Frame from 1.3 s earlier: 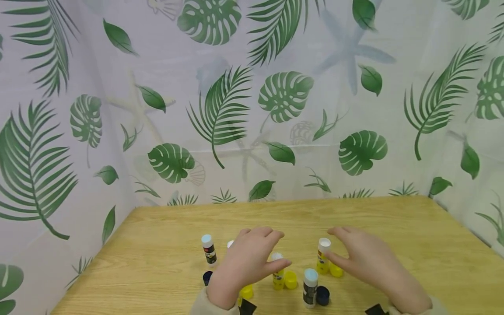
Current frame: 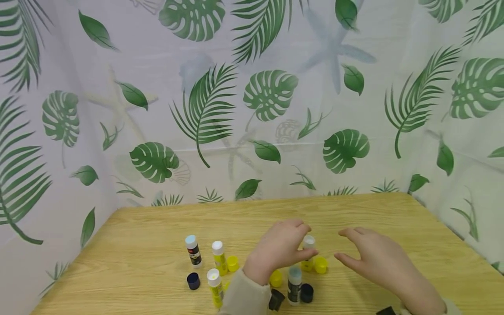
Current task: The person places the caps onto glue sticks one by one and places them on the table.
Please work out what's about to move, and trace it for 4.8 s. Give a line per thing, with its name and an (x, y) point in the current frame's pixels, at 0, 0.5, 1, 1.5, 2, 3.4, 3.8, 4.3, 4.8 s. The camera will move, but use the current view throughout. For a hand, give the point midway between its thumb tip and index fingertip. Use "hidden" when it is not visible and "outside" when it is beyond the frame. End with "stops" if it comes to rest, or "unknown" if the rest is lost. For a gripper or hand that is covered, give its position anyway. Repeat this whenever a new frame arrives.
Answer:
yellow glue stick: (308, 252) (308, 252) (308, 252) (307, 257) (307, 257) (305, 232) stops
left hand: (317, 235) (316, 239) (315, 244) (314, 246) (314, 244) (311, 223) (312, 222) (313, 223) (308, 227)

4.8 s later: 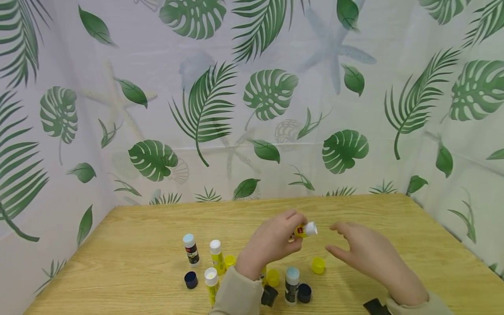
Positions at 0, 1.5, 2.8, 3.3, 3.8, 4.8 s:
yellow cap: (318, 265) (318, 265) (322, 266) (320, 250) (319, 240) (324, 236)
right hand: (329, 232) (315, 256) (322, 257) (319, 242) (317, 235) (322, 231)

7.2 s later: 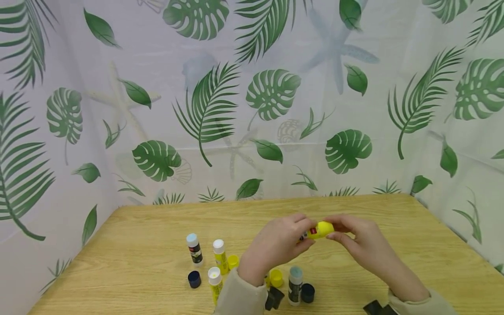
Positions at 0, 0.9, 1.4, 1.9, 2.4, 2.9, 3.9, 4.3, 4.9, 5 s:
yellow glue stick: (311, 232) (311, 230) (306, 223) (307, 223) (314, 226) (336, 222) (342, 239) (341, 243) stops
yellow cap: (325, 228) (325, 225) (319, 213) (320, 212) (328, 211) (345, 207) (346, 223) (343, 227) stops
left hand: (319, 229) (319, 225) (313, 216) (315, 217) (314, 226) (309, 233) (309, 236) stops
right hand: (327, 222) (325, 217) (321, 205) (318, 205) (325, 205) (340, 201) (342, 217) (340, 221) stops

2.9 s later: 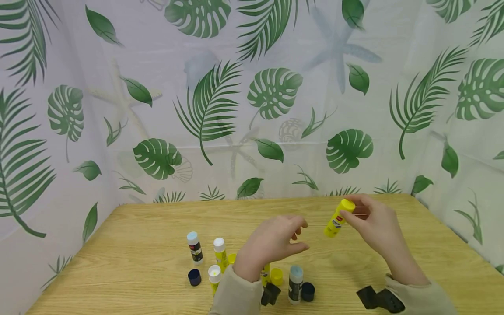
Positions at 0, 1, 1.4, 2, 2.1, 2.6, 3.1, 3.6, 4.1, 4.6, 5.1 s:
yellow glue stick: (337, 221) (342, 238) (341, 242) stops
yellow cap: (346, 207) (346, 222) (344, 227) stops
left hand: (310, 232) (310, 235) (311, 235) (311, 236) (311, 236) (310, 237) (309, 239) (309, 246) (309, 268) (304, 276) (301, 276)
right hand: (341, 201) (343, 217) (341, 221) (341, 221) (341, 221) (340, 221) (341, 217) (338, 217) (337, 219) stops

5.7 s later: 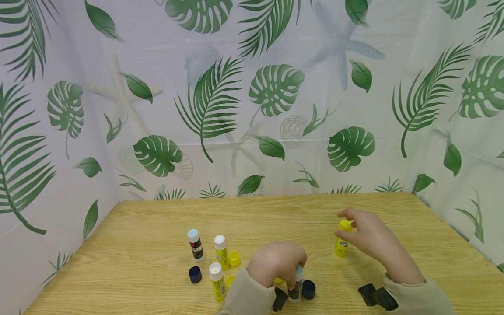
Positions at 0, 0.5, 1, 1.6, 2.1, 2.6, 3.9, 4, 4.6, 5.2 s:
black glue stick: (297, 283) (296, 266) (301, 247) (302, 232) (303, 221) (306, 218) (305, 220) (305, 220) stops
left hand: (300, 272) (299, 257) (303, 243) (305, 229) (306, 217) (311, 215) (311, 216) (311, 216) (308, 217) (308, 219)
right hand: (335, 219) (335, 219) (334, 220) (334, 220) (334, 220) (333, 220) (328, 224) (326, 226) (313, 246) (311, 263)

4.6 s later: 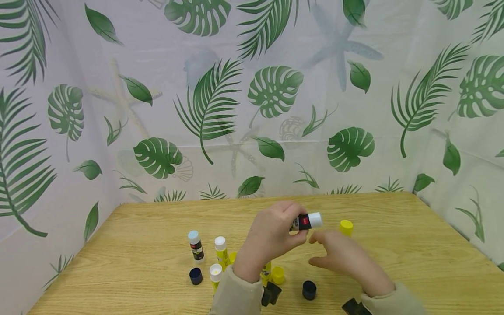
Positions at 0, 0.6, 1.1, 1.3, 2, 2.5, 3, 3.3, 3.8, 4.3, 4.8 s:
black cap: (309, 290) (309, 290) (309, 290) (309, 290) (309, 290) (309, 291) (306, 290) (306, 288) (314, 263) (328, 236) (330, 226)
right hand: (313, 246) (311, 263) (314, 274) (314, 277) (314, 282) (314, 282) (311, 282) (310, 279) (318, 258) (328, 234) (328, 224)

